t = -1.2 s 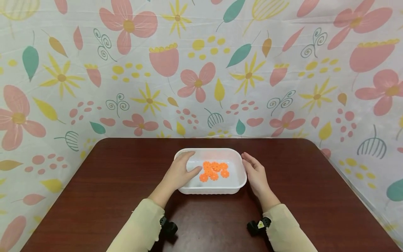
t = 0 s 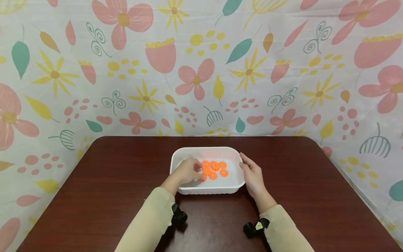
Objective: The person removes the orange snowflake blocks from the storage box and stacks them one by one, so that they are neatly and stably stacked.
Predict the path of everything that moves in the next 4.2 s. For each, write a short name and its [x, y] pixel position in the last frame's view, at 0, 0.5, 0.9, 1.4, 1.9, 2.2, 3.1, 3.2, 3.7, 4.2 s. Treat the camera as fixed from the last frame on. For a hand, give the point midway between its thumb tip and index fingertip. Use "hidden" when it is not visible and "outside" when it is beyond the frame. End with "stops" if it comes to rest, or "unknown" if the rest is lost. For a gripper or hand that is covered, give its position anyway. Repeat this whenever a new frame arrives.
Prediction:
orange snowflake block: [203, 178] [203, 177] [203, 178] [203, 176] [204, 174] [205, 171] [201, 166] [199, 165] [194, 161] [183, 157]
left hand: [210, 173] [209, 178] [209, 179] [209, 177] [209, 173] [209, 170] [205, 165] [204, 164] [199, 160] [188, 156]

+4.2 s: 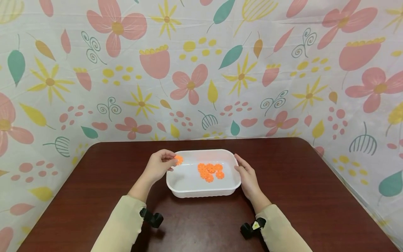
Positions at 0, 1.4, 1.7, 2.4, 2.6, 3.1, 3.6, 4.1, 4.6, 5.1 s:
orange snowflake block: [179, 160] [157, 163] [154, 166] [149, 170] [148, 171] [148, 170] [149, 169] [149, 171] [149, 171] hidden
left hand: [183, 159] [162, 161] [159, 162] [154, 167] [153, 168] [152, 168] [152, 169] [152, 169] [153, 166] [164, 158]

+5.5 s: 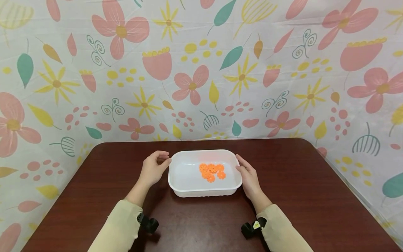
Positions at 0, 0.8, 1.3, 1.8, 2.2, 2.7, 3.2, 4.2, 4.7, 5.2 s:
left hand: [177, 157] [193, 159] [202, 161] [209, 163] [212, 166] [212, 172] stops

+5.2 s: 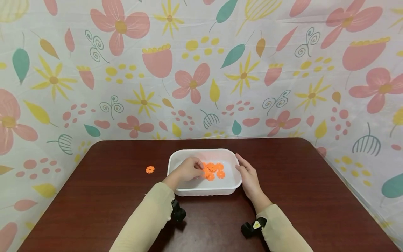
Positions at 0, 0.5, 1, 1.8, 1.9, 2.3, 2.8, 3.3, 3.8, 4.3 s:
orange snowflake block: [207, 173] [205, 171] [202, 169] [197, 167] [196, 167] [191, 165] [186, 164] [179, 161] [170, 160] [162, 161]
left hand: [210, 172] [209, 169] [206, 166] [202, 165] [201, 165] [198, 163] [192, 161] [184, 158] [175, 157] [166, 158]

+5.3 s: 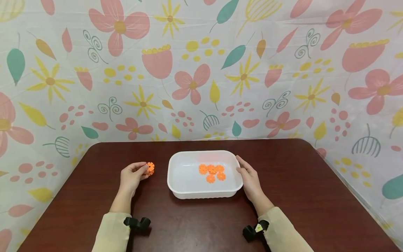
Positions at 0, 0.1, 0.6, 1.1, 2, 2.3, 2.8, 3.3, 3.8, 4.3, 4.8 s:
left hand: [154, 165] [153, 165] [152, 167] [152, 168] [152, 169] [152, 169] [151, 165] [159, 162] [167, 159] [177, 158] [185, 159]

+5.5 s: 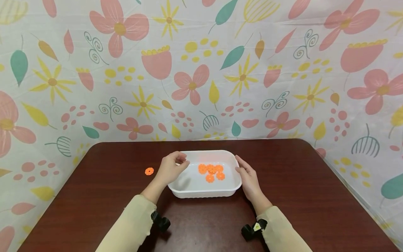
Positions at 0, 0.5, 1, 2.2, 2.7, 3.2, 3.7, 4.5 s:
orange snowflake block: [212, 169] [212, 169] [212, 169] [213, 168] [214, 169] [216, 171] [217, 173] [218, 176]
left hand: [194, 160] [202, 161] [212, 164] [218, 170] [222, 172] [225, 174] [226, 176] [223, 177]

